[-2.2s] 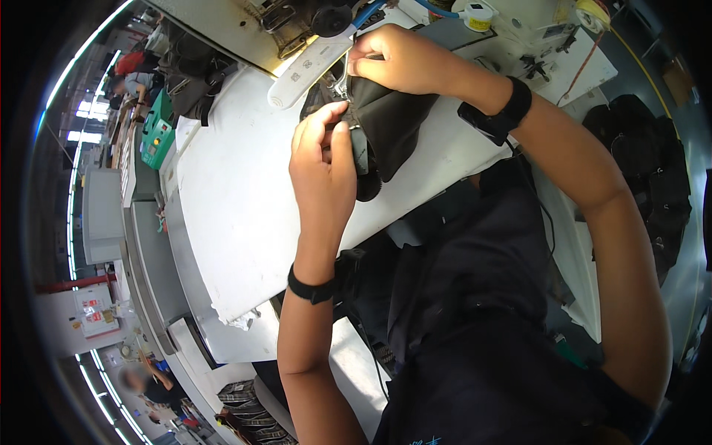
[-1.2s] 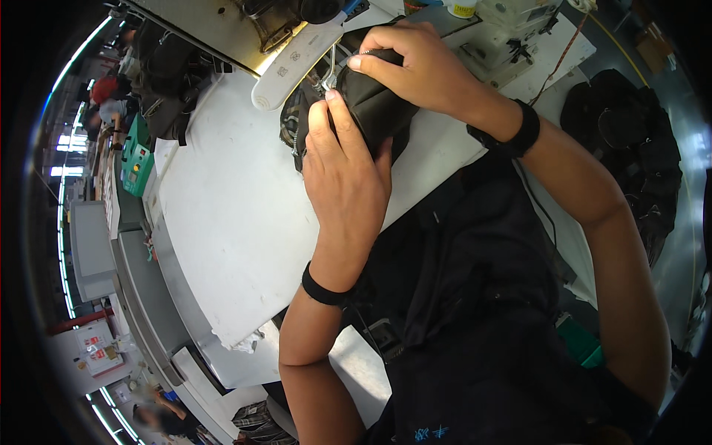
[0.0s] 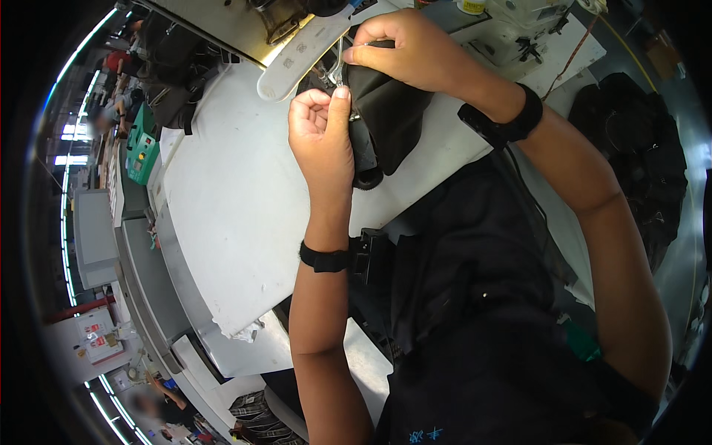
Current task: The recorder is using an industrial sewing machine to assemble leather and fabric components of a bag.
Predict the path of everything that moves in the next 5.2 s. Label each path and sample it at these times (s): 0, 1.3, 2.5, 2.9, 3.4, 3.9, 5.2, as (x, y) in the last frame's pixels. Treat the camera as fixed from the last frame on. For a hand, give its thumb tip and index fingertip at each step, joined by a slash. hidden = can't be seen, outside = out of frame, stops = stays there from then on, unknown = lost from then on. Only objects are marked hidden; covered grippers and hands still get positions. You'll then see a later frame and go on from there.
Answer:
dark zippered fabric bag with leather tab: (380, 117) (394, 119) (392, 122) (389, 122) (401, 118) (395, 123) (389, 119)
left hand: (343, 90)/(331, 97) (334, 88)/(321, 93) (343, 126)/(338, 101) (346, 131)/(342, 104) (345, 131)/(346, 103) (347, 138)/(346, 114) (344, 137)/(342, 103)
right hand: (347, 60)/(360, 60) (341, 56)/(343, 57) (344, 61)/(342, 62) (346, 61)/(357, 62) (348, 59)/(350, 57) (344, 64)/(344, 63) (350, 55)/(349, 55)

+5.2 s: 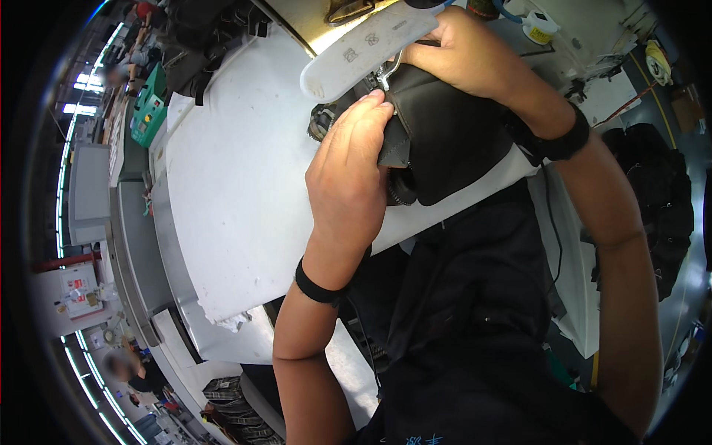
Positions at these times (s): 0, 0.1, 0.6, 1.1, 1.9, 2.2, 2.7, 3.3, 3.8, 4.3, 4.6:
left hand: (377, 143)/(386, 105) (375, 142)/(384, 106) (362, 109)/(356, 96) (385, 105)/(376, 109) (363, 93)/(366, 99) (364, 84)/(362, 90) (364, 100)/(361, 99) (357, 96)/(359, 91) (372, 125)/(369, 97) (374, 134)/(377, 105) (368, 135)/(381, 99)
right hand: (402, 53)/(398, 52) (401, 54)/(399, 54) (390, 54)/(388, 52) (391, 57)/(390, 50) (392, 53)/(399, 50) (391, 48)/(397, 44) (395, 54)/(401, 52) (393, 50)/(398, 51) (398, 49)/(405, 50) (400, 47)/(412, 49) (403, 44)/(412, 45)

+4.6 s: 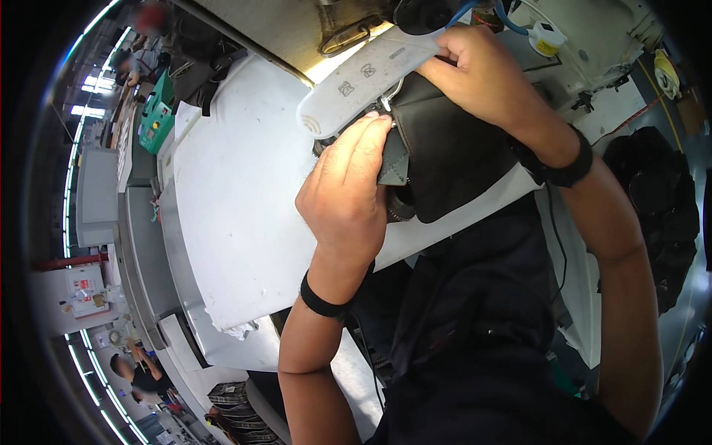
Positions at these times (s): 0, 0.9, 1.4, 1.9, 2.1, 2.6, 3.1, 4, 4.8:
dark zippered fabric bag with leather tab: (439, 150) (437, 147) (428, 149) (418, 167) (409, 167) (408, 179) (422, 179) (417, 176) (418, 175)
left hand: (371, 155)/(383, 119) (378, 148)/(385, 115) (372, 150)/(381, 117) (327, 156)/(315, 126) (341, 130)/(320, 108) (356, 130)/(346, 116) (360, 115)/(353, 111) (362, 112)/(354, 101) (358, 109)/(356, 99)
right hand: (406, 60)/(415, 60) (408, 51)/(423, 54) (407, 59)/(418, 59) (435, 127)/(441, 115) (427, 141)/(429, 130) (400, 117)/(431, 135) (398, 98)/(405, 88) (398, 96)/(416, 97) (393, 92)/(410, 92)

